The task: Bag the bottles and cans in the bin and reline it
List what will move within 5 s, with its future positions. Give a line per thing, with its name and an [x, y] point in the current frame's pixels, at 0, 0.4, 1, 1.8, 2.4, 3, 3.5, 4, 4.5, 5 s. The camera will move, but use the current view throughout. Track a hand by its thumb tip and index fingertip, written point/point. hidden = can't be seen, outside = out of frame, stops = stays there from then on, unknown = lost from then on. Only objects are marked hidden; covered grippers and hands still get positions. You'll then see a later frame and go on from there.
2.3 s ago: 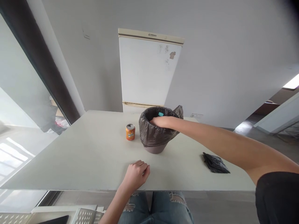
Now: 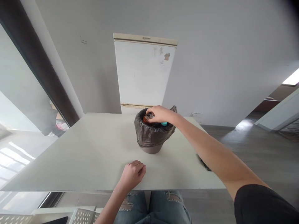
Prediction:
black trash bag with bottles and cans: [154, 129] [154, 129] [154, 129] [155, 121] [153, 122] [154, 123] [154, 118] [157, 115] stops
left hand: [142, 165]/[140, 174] [143, 165]/[140, 174] [142, 163]/[140, 172] [123, 126]/[123, 130] [124, 111]/[132, 113] [122, 122]/[118, 118] unknown
right hand: [148, 121]/[146, 115] [149, 119]/[148, 114] [178, 113]/[181, 113] [183, 125]/[182, 125] [178, 116]/[176, 117] [192, 119]/[194, 118] [173, 120]/[174, 113] [182, 105]/[183, 108] [163, 105]/[162, 108] [156, 112]/[159, 108]

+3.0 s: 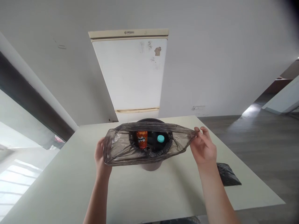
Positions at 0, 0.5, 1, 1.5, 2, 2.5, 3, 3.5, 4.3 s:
black trash bag with bottles and cans: [149, 143] [149, 137] [150, 136] [151, 136] [150, 138] [149, 138] [147, 138] [148, 140] [149, 136]
right hand: [196, 133]/[199, 130] [172, 139]/[173, 127] [182, 117]/[183, 122] [157, 122]/[156, 126] [149, 132]/[152, 127] [152, 131]/[153, 130] [155, 136]/[146, 124] [154, 133]/[146, 131] [162, 129]/[161, 135]

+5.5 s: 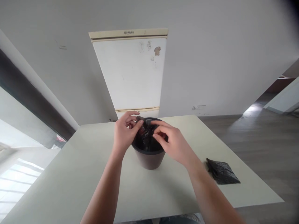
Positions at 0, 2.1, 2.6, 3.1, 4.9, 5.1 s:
black trash bag with bottles and cans: [148, 135] [201, 158] [206, 160] [205, 159] [206, 146] [206, 146]
empty black trash bag: [223, 172] [223, 172] [223, 172] [223, 172] [241, 154] [160, 159]
right hand: [156, 134]/[158, 140] [246, 141]/[245, 144] [244, 147]/[240, 151] [237, 153]/[235, 152] [274, 160]/[261, 151] [178, 139]/[175, 136]

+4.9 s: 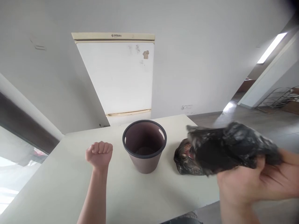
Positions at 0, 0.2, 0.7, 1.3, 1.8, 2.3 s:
empty black trash bag: [231, 148] [160, 161] [139, 147] [142, 138] [141, 132] [147, 124]
left hand: [95, 144]/[96, 153] [121, 145]/[122, 137] [122, 133]/[124, 136] [139, 132]/[133, 133] [116, 118]/[115, 118] [124, 125]/[120, 117]
right hand: [257, 150]/[245, 143] [175, 140]/[172, 137] [155, 128]/[160, 142] [143, 137]/[145, 142] [175, 109]/[168, 110] [172, 107]/[167, 110]

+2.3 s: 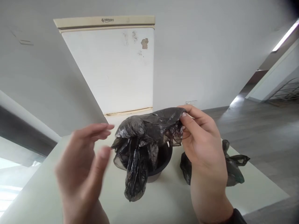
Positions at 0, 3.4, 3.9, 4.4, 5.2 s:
empty black trash bag: [145, 142] hidden [168, 147] [143, 153] [142, 141]

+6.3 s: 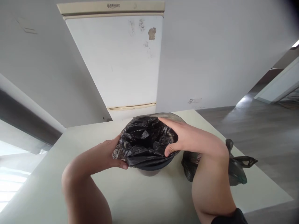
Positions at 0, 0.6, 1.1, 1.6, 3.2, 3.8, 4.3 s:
empty black trash bag: [147, 140] [148, 142] [150, 146] [148, 147] [150, 152] stops
left hand: [130, 163]/[133, 137] [127, 160]/[128, 157] [122, 175]/[129, 162] [123, 160]/[126, 163] [123, 147]/[132, 141] [126, 161]/[135, 147] [124, 149]/[133, 140]
right hand: [164, 153]/[159, 117] [173, 151]/[174, 158] [178, 129]/[175, 133] [164, 122]/[160, 119] [176, 175]/[192, 184] [178, 150]/[166, 118] [196, 140]/[181, 128]

